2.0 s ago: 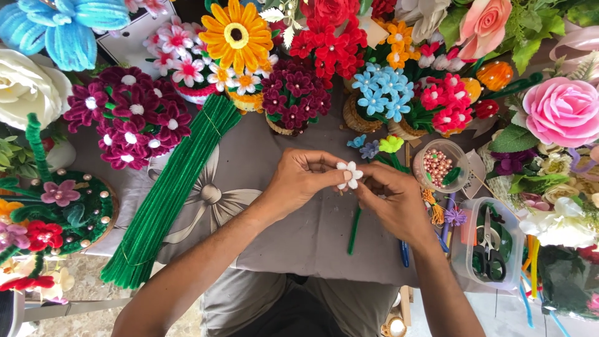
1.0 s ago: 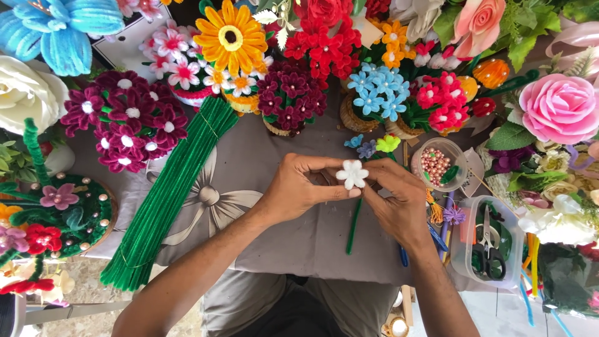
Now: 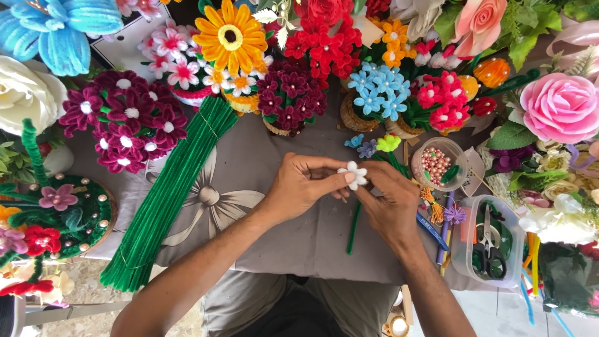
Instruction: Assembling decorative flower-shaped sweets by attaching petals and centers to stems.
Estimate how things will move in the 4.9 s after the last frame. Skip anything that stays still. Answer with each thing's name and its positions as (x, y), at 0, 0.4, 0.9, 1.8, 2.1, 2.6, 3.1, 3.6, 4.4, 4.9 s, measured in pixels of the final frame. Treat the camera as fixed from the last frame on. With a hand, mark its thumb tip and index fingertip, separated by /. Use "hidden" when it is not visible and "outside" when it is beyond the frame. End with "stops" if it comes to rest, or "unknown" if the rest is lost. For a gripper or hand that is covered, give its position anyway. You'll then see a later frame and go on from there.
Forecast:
white pipe-cleaner flower with green stem: (355, 176) (347, 175) (346, 183) (348, 189) (348, 191) (352, 181) (356, 176) (355, 176) (352, 176) (348, 166)
left hand: (354, 181)/(355, 163) (345, 179)/(346, 164) (346, 185)/(346, 173) (348, 193)/(349, 183) (346, 194)/(347, 186) (346, 183)/(351, 173) (356, 197)/(358, 166) (359, 199)/(360, 168) (357, 194)/(356, 168) (354, 180)/(351, 174)
right hand: (350, 173)/(353, 175) (362, 177)/(358, 176) (355, 180)/(353, 186) (355, 185)/(354, 191) (353, 187)/(351, 191) (361, 186)/(357, 169) (351, 181)/(350, 176) (348, 180)/(347, 174) (352, 178)/(357, 183) (352, 191)/(351, 190)

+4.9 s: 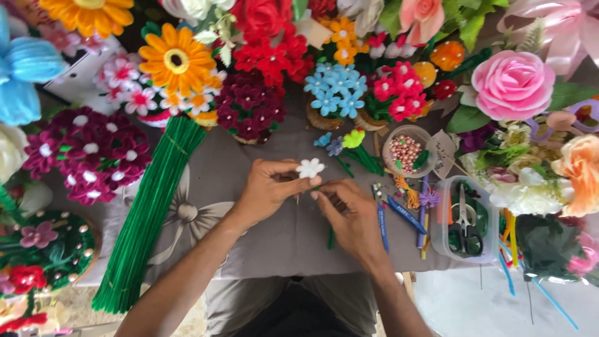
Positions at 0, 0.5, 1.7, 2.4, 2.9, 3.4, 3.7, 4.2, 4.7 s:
white pipe-cleaner flower with green stem: (310, 169) (303, 158) (274, 198) (282, 199) (282, 198) (289, 193) (285, 195) (290, 179) (278, 172)
light blue pipe-cleaner flower with green stem: (323, 140) (323, 140) (323, 140) (323, 140) (323, 140) (323, 140) (323, 140) (293, 160) (283, 159)
left hand: (317, 183)/(314, 177) (310, 167)/(307, 169) (282, 204)/(278, 209) (290, 206)/(286, 209) (290, 207)/(284, 214) (298, 203)/(294, 209) (292, 204)/(288, 210) (301, 188)/(300, 192) (294, 179)/(291, 186)
right hand: (317, 194)/(316, 192) (328, 282)/(322, 272) (361, 296)/(359, 297) (367, 290)/(361, 295) unknown

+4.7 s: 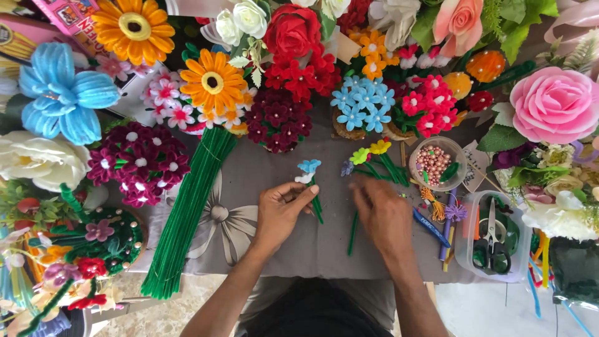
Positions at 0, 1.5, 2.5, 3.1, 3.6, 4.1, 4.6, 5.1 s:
white pipe-cleaner flower with green stem: (304, 180) (289, 176) (288, 176) (289, 175) (289, 174) (290, 175) (284, 176) (290, 179)
lime green pipe-cleaner flower with green stem: (360, 156) (329, 168) (334, 174) stops
yellow pipe-cleaner flower with green stem: (380, 147) (380, 147) (327, 170) stops
magenta pipe-cleaner flower with green stem: hidden (366, 156) (366, 156) (365, 152) (341, 161) stops
red pipe-cleaner flower with green stem: (381, 143) (381, 143) (381, 143) (381, 143) (381, 143) (373, 147) (353, 152) (353, 152)
left hand: (319, 188)/(315, 193) (301, 190)/(297, 190) (300, 190)/(294, 187) (300, 190)/(294, 186) (298, 190)/(294, 186) (300, 190)/(295, 187) (293, 192)/(287, 188) (292, 195)/(286, 188)
right hand: (350, 187)/(353, 183) (325, 189)/(327, 192) (322, 190)/(324, 194) (373, 165)/(374, 162) (351, 175)/(352, 174) (361, 170)/(365, 177) (360, 184)/(360, 185) (329, 221)/(330, 215)

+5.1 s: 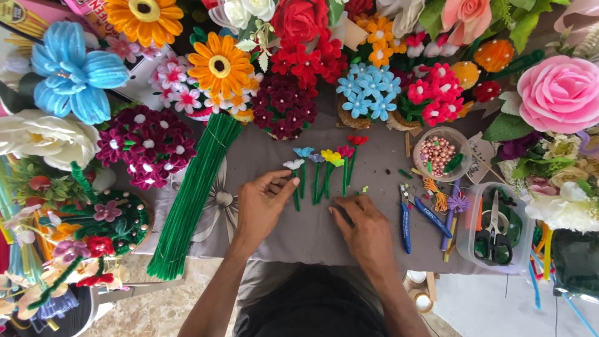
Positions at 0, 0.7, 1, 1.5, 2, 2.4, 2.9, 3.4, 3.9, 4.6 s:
lime green pipe-cleaner flower with green stem: (337, 162) (337, 162) (337, 162) (337, 162) (338, 162) (357, 151) (342, 149) stops
yellow pipe-cleaner flower with green stem: (329, 155) (329, 155) (329, 155) (329, 155) (329, 156) (349, 146) (324, 148) stops
magenta pipe-cleaner flower with green stem: (345, 152) (345, 152) (345, 157) (352, 155) (377, 149) stops
red pipe-cleaner flower with green stem: (358, 140) (358, 140) (357, 140) (366, 138) (402, 138) stops
left hand: (296, 181)/(290, 175) (326, 183)/(320, 176) (326, 182)/(321, 175) (327, 183)/(322, 175) (319, 186)/(317, 178) (315, 186)/(311, 180) (281, 197)/(278, 181) (269, 250)/(261, 219) (268, 261)/(259, 222) (316, 227)/(316, 215)
right hand: (332, 208)/(333, 203) (359, 173)/(360, 177) (342, 171)/(351, 169) (354, 168)/(357, 174) (327, 175)/(337, 176) (343, 166)/(350, 169) (308, 195)/(318, 190) (338, 255)/(354, 234) (347, 268)/(359, 244) (371, 172)/(377, 172)

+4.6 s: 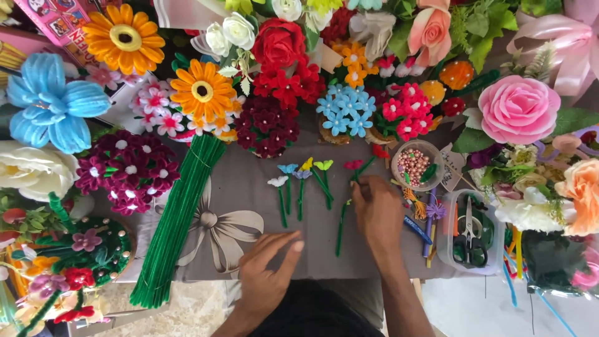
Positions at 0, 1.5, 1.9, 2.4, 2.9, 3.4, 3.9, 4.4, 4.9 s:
magenta pipe-cleaner flower with green stem: (353, 166) (333, 220) (332, 218) (331, 218) (325, 225) (319, 204) (324, 202) (344, 203) (355, 201)
red pipe-cleaner flower with green stem: (379, 152) (379, 152) (379, 152) (379, 152) (379, 151) (356, 184) (331, 213) (350, 217) (360, 215)
left hand: (302, 245)/(301, 232) (336, 226)/(338, 211) (335, 222)/(334, 211) (334, 223)/(335, 212) (328, 226)/(333, 216) (325, 216)/(323, 194) (339, 228)/(328, 194) (356, 229)/(347, 195) (366, 227)/(355, 193)
right hand: (352, 186)/(357, 186) (344, 215)/(341, 211) (343, 214)/(341, 217) (344, 208)/(343, 209) (353, 174)/(358, 183) (346, 213)/(347, 218) (335, 231)/(340, 233) (349, 238)/(357, 239) (514, 274)/(524, 264)

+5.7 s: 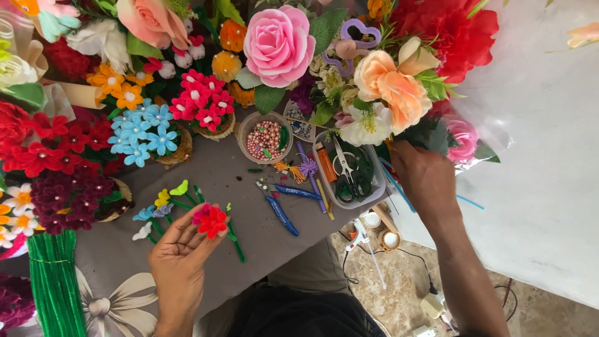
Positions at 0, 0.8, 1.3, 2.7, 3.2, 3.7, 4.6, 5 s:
magenta pipe-cleaner flower with green stem: (202, 214) (198, 219) (198, 221) (203, 226) (203, 229) (203, 229) (199, 234) (191, 239)
red pipe-cleaner flower with green stem: (213, 223) (207, 227) (206, 228) (207, 233) (206, 236) (205, 237) (201, 243) (194, 248)
left hand: (221, 233)/(206, 205) (218, 236)/(203, 210) (218, 238)/(204, 211) (222, 243)/(209, 215) (222, 245)/(209, 217) (222, 245)/(208, 218) (218, 250)/(203, 222) (211, 254)/(197, 226)
right hand: (395, 151)/(402, 159) (408, 139)/(419, 149) (403, 142)/(417, 149) (389, 142)/(396, 132) (394, 154)/(396, 149) (390, 138)/(392, 140) (404, 133)/(406, 145) (413, 143)/(409, 143)

